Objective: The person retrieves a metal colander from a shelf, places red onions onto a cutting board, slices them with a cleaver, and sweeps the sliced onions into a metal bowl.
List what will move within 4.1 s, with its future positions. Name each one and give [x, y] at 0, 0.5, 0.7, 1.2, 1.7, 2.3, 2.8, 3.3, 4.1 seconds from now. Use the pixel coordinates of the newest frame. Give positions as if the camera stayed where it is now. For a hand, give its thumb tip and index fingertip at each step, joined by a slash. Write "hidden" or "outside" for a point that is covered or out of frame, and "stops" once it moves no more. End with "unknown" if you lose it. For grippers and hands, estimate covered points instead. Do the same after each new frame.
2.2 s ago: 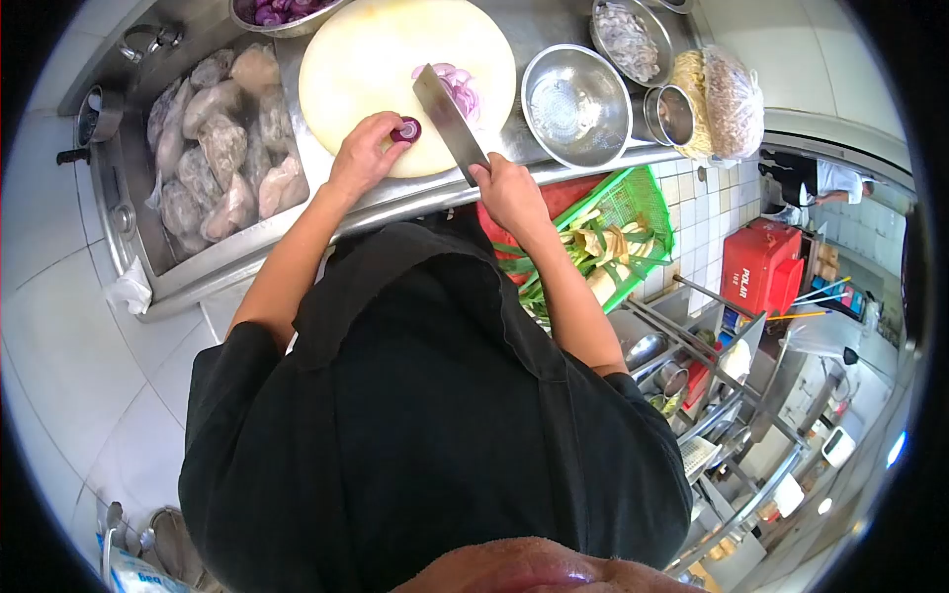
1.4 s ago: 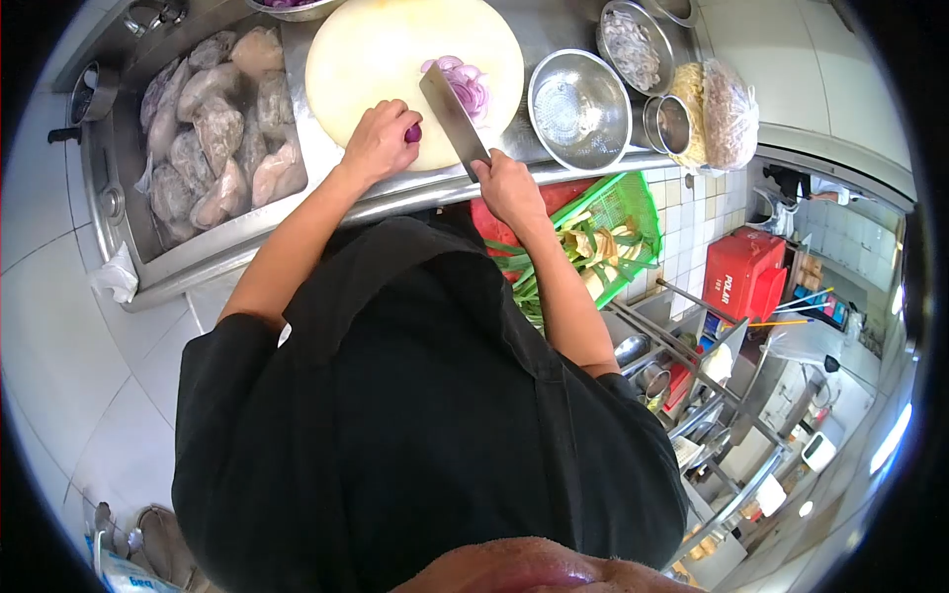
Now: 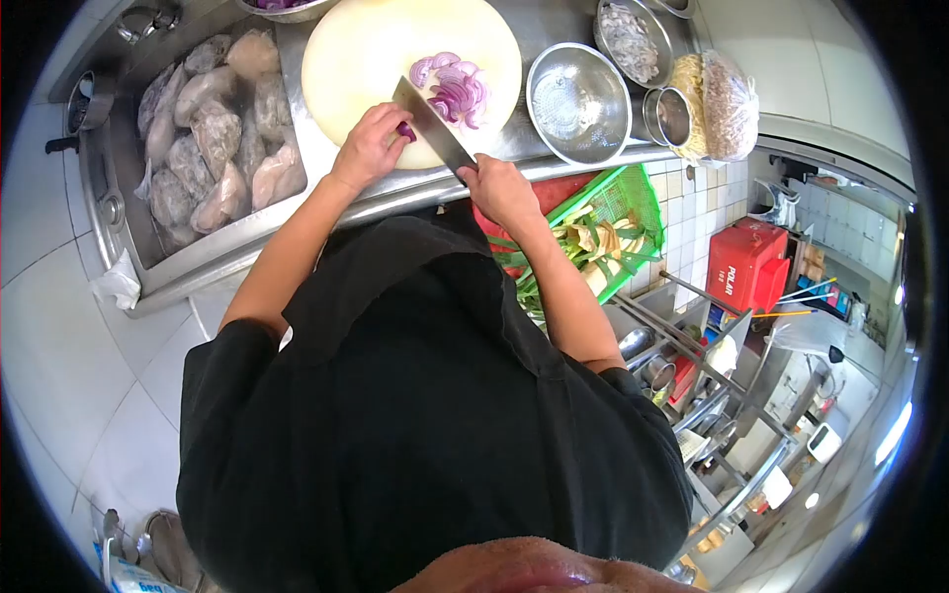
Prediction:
steel cleaver: [433, 126] [437, 125] [438, 123] [435, 126] [429, 131] [415, 145] [446, 122] [432, 128] [440, 126]
left hand: [407, 138]/[408, 123] [416, 137]/[417, 127] [419, 134]/[419, 125] [415, 132]/[416, 124] [412, 132]/[415, 126] [453, 114]/[443, 95] [418, 143]/[409, 122] [409, 143]/[413, 130] [412, 142]/[415, 130]
right hand: [464, 171]/[477, 170] [458, 174]/[473, 177] [462, 180]/[476, 181] [459, 181]/[473, 185] [456, 181]/[469, 183] [444, 186]/[457, 186] [472, 176]/[483, 171] stops

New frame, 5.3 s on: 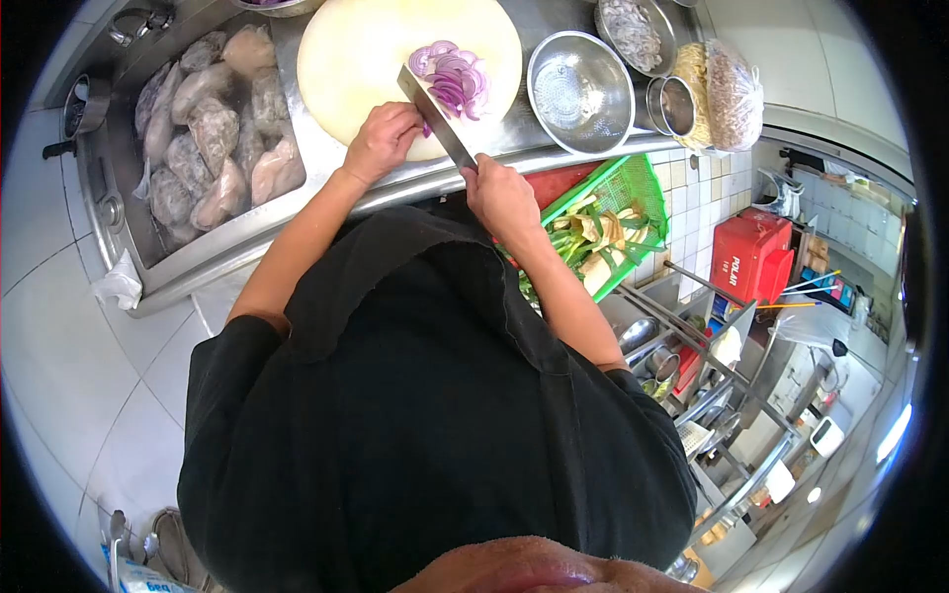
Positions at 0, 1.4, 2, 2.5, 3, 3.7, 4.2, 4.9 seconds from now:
steel cleaver: [434, 119] [451, 98] [451, 99] [440, 96] [444, 98] [442, 96] [437, 108] [435, 122]
peeled red onion: hidden hidden hidden outside [411, 28] stops
peeled red onion: hidden hidden hidden hidden hidden hidden [352, 16] [400, 113]
left hand: [418, 128]/[420, 122] outside outside outside [426, 32]/[415, 16] outside [376, 28]/[354, 10] [399, 131]/[392, 110]
right hand: [465, 172]/[477, 173] [474, 143]/[489, 148] [474, 142]/[490, 148] [462, 142]/[477, 143] [464, 145]/[477, 148] [461, 147]/[477, 149] [463, 158]/[478, 158] [468, 178]/[482, 178]

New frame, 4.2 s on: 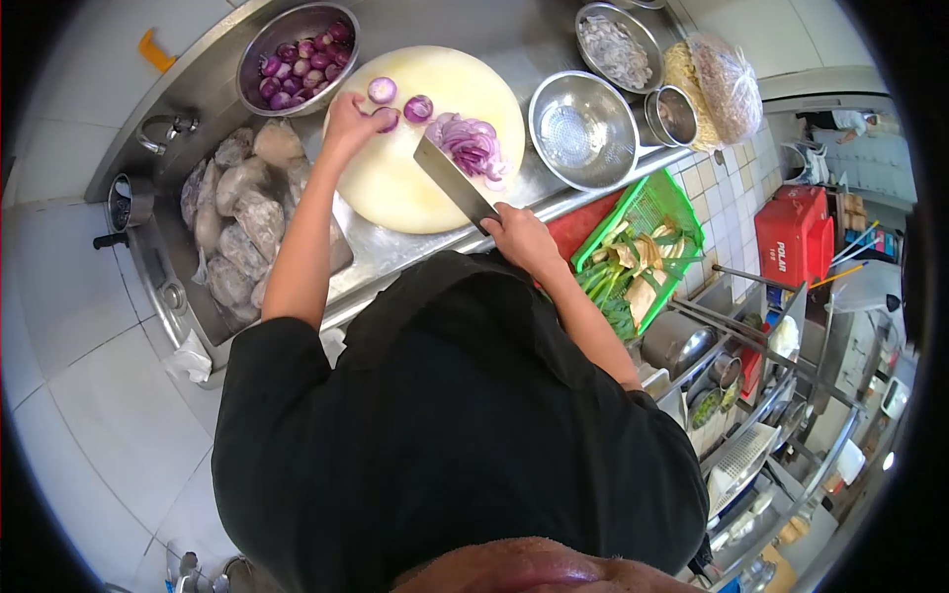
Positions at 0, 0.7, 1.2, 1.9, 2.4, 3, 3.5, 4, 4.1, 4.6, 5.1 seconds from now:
steel cleaver: [454, 181] [454, 195] [438, 195] [456, 188] [453, 190] [461, 186] [455, 184] [454, 190] [455, 190] [451, 188] [463, 196]
peeled red onion: [360, 108] [423, 191] [422, 196] [440, 200] stops
left hand: [384, 116]/[361, 101] [425, 207]/[415, 191] [426, 205]/[420, 188] [436, 208]/[438, 198] [435, 209]/[436, 199] [440, 202]/[437, 189] stops
right hand: [486, 222]/[500, 218] [492, 240]/[505, 237] [477, 236]/[488, 231] [491, 233]/[503, 226] [488, 229]/[503, 225] [494, 223]/[507, 218] [486, 227]/[499, 223] [487, 232]/[499, 228] [490, 230]/[504, 226] [486, 230]/[500, 226] [499, 241]/[512, 238]

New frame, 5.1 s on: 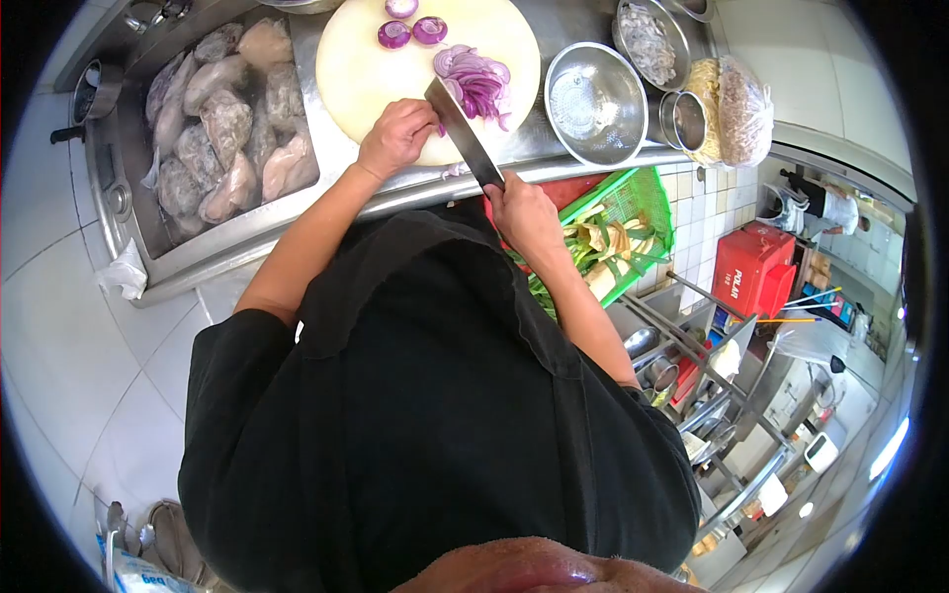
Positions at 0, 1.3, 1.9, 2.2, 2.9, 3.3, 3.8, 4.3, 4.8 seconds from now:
steel cleaver: [463, 132] [467, 124] [451, 120] [447, 117] [426, 139] [464, 106] [444, 115] [439, 120] [438, 122]
peeled red onion: [437, 129] hidden hidden hidden hidden [438, 82] [430, 131] stops
left hand: [432, 127]/[435, 120] [254, 136]/[236, 140] [197, 178]/[200, 179] [195, 150]/[190, 148] [461, 98]/[441, 80] [443, 86]/[438, 71] [423, 144]/[427, 130] stops
right hand: [491, 189]/[504, 189] [468, 174]/[491, 173] [466, 173]/[484, 176] [468, 175]/[481, 178] [465, 184]/[473, 174] [490, 152]/[499, 152] [462, 169]/[475, 168] [462, 175]/[474, 175] [460, 177]/[474, 179]

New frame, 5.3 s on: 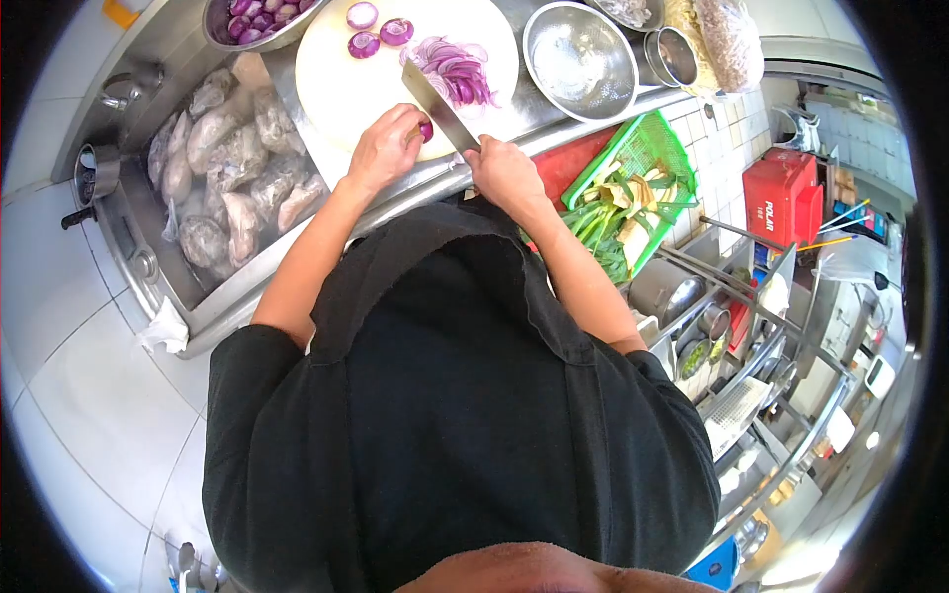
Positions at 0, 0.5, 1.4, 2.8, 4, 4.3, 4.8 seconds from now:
steel cleaver: [439, 107] [436, 110] [433, 116] [480, 79] [464, 131] [445, 112] [423, 122]
peeled red onion: [396, 31] [396, 31] [396, 31] [396, 31] [396, 31] [394, 32] [390, 125]
left hand: [426, 136]/[425, 119] [430, 133]/[429, 125] [426, 132]/[427, 126] [444, 178]/[456, 169] [393, 53]/[397, 24] [392, 43]/[400, 15] [393, 142]/[384, 111]
right hand: [470, 153]/[482, 153] [471, 159]/[484, 157] [468, 162]/[483, 162] [527, 121]/[539, 121] [521, 180]/[530, 174] [476, 160]/[490, 157] [455, 183]/[472, 179]

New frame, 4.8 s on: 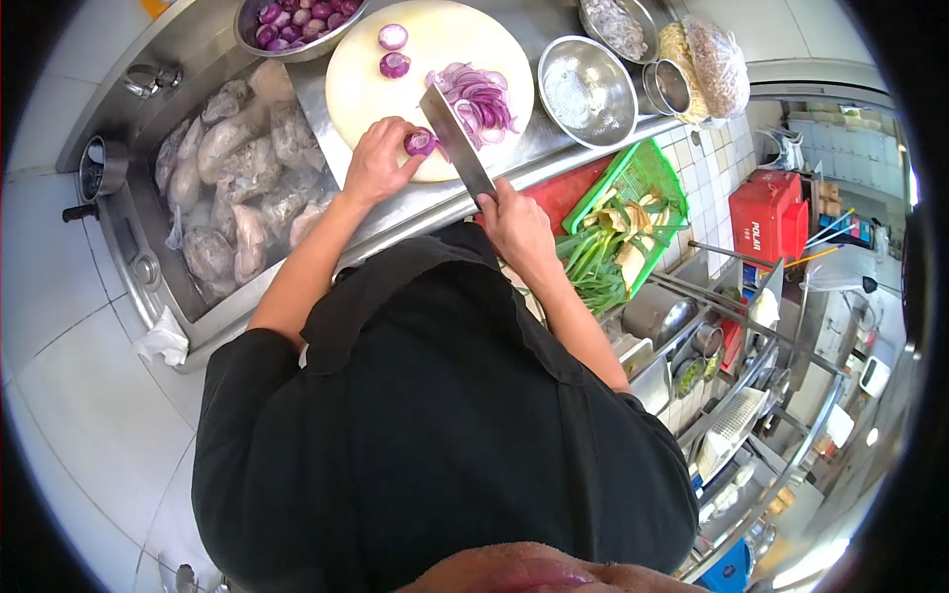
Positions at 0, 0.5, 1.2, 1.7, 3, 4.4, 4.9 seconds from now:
steel cleaver: [455, 141] [430, 142] [443, 134] [439, 136] [455, 142] [437, 149] [437, 152]
right hand: [483, 199]/[498, 196] [455, 194]/[468, 193] [472, 187]/[483, 186] [469, 189]/[481, 190] [480, 194]/[492, 184] [465, 202]/[476, 203] [464, 204]/[478, 205]

